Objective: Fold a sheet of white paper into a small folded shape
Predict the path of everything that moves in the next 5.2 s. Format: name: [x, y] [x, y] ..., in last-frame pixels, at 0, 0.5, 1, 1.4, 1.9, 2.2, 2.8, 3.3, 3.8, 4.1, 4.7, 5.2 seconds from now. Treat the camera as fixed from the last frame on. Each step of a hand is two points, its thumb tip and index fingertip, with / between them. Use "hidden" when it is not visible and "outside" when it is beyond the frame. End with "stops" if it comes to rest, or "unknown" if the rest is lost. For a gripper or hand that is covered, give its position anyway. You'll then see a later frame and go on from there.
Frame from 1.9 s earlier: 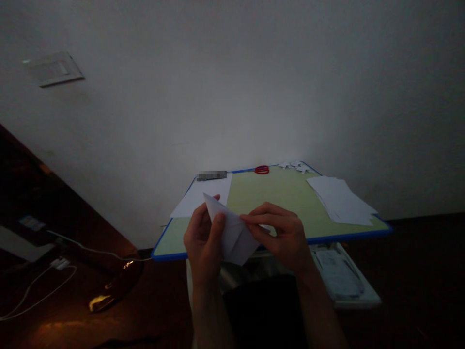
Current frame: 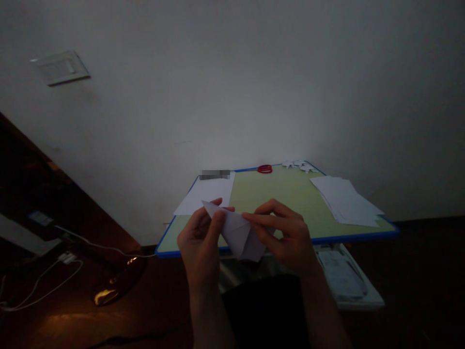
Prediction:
left hand: [223, 209]/[218, 202] [224, 209]/[219, 202] [210, 205]/[218, 208] [201, 209]/[206, 207] [202, 205]/[202, 208] [201, 206]/[205, 207] [210, 206]/[215, 208] [206, 209]/[214, 212] [211, 210]/[218, 213] [218, 208]/[223, 211] [216, 205]/[231, 212] [239, 210]/[238, 209]
right hand: [255, 224]/[241, 216] [250, 225]/[240, 215] [248, 227]/[236, 219] [246, 231]/[235, 224] [246, 230]/[235, 224] [247, 230]/[233, 226] [252, 228]/[237, 221] [250, 227]/[235, 220] [242, 225]/[235, 214] [242, 227]/[231, 212] [247, 227]/[231, 216] [248, 222]/[236, 207]

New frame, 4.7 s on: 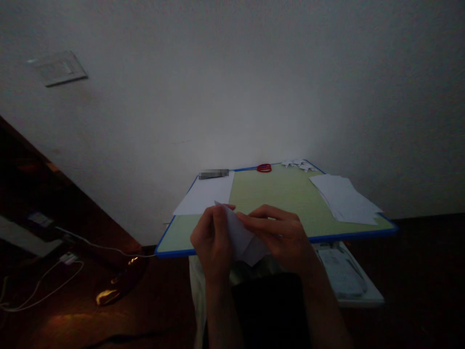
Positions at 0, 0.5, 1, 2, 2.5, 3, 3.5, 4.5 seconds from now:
folded white paper: [243, 238] [245, 234] [247, 236] [247, 241] [246, 242] [245, 233] [254, 239] [255, 259]
left hand: [218, 205]/[232, 212] [240, 210]/[239, 209] [236, 210]/[237, 231] [228, 210]/[227, 215] [224, 203]/[226, 213] [233, 207]/[230, 213] [247, 221]/[245, 232] [254, 230]/[243, 249]
right hand: [248, 226]/[233, 216] [249, 222]/[237, 208] [254, 217]/[244, 203] [254, 226]/[238, 213] [252, 223]/[234, 209] [256, 217]/[241, 202] [253, 220]/[251, 216] [253, 219]/[256, 215]

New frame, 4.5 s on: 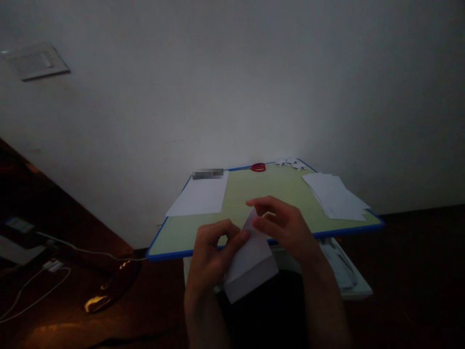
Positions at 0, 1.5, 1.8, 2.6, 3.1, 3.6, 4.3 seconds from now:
folded white paper: [251, 260] [262, 227] [261, 223] [248, 206] [249, 213] [242, 214] [242, 217]
left hand: [249, 231]/[239, 250] [242, 220]/[242, 229] [241, 217]/[241, 228] [228, 207]/[231, 200] [238, 210]/[242, 222] [230, 202]/[234, 210] [240, 214]/[235, 210]
right hand: [249, 220]/[252, 215] [267, 215]/[268, 211] [268, 208]/[268, 208] [259, 212]/[260, 190] [260, 204]/[255, 190] [255, 204]/[247, 200] [252, 211]/[246, 206]

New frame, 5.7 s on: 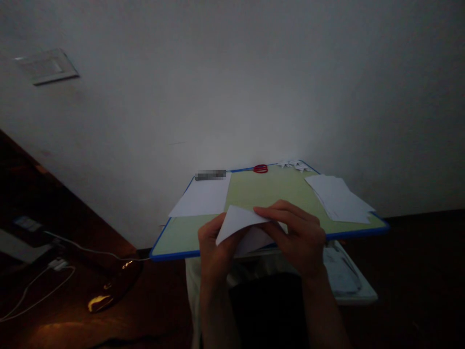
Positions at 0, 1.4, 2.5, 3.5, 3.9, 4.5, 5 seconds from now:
folded white paper: [246, 228] [248, 227] [240, 229] [250, 237] [252, 236] [256, 243] [259, 248]
left hand: [248, 223]/[242, 225] [250, 220]/[247, 211] [237, 221]/[236, 211] [246, 224]/[246, 217] [245, 224]/[247, 217] [253, 231]/[261, 229] [256, 237]/[267, 237]
right hand: [258, 219]/[253, 212] [258, 216]/[247, 205] [253, 223]/[238, 212] [261, 222]/[253, 214] [264, 225]/[256, 216] [266, 226]/[264, 230] [269, 234]/[274, 243]

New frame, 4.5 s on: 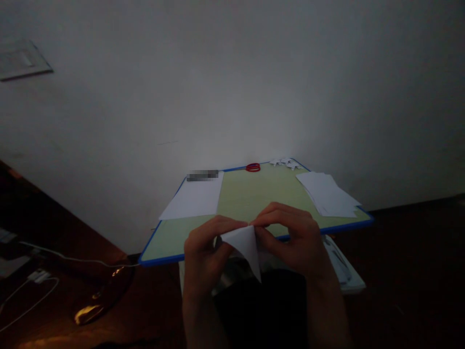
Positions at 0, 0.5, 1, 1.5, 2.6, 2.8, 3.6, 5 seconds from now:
folded white paper: [244, 246] [247, 252] [241, 241] [232, 233] [241, 228] [240, 230] [242, 241] [242, 236]
left hand: [242, 234]/[249, 232] [244, 240]/[256, 239] [233, 226]/[232, 225] [238, 226]/[228, 211] [219, 215]/[222, 214] [228, 217]/[221, 207] [228, 229]/[229, 232] [237, 224]/[235, 217]
right hand: [255, 228]/[252, 233] [258, 236]/[263, 245] [252, 230]/[245, 221] [251, 226]/[245, 225] [253, 215]/[245, 212] [251, 219]/[239, 213] [252, 225]/[240, 227] [246, 222]/[231, 210]

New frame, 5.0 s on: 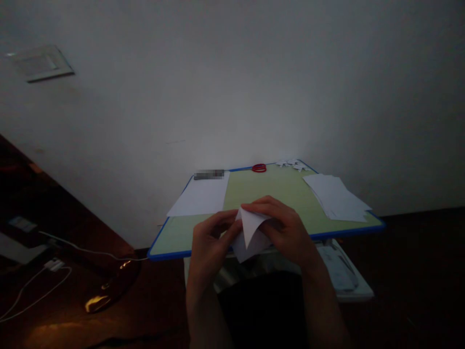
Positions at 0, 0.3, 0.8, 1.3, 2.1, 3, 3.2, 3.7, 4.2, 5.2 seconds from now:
folded white paper: [251, 233] [251, 231] [247, 228] [249, 222] [246, 221] [249, 227] [251, 226] [245, 237] [231, 235] [244, 234]
left hand: [246, 221]/[243, 214] [245, 224]/[243, 211] [239, 221]/[243, 212] [242, 221]/[244, 214] [246, 222]/[244, 221] [242, 221]/[240, 224] [243, 222]/[244, 224] [233, 222]/[233, 226] [207, 217]/[204, 220] [236, 224]/[236, 228]
right hand: [255, 219]/[240, 207] [256, 219]/[243, 206] [249, 221]/[241, 204] [248, 220]/[244, 211] [248, 218]/[243, 216] [252, 219]/[251, 223] [251, 221]/[249, 224] [255, 227]/[255, 234] [277, 215]/[276, 216] [256, 222]/[253, 224]

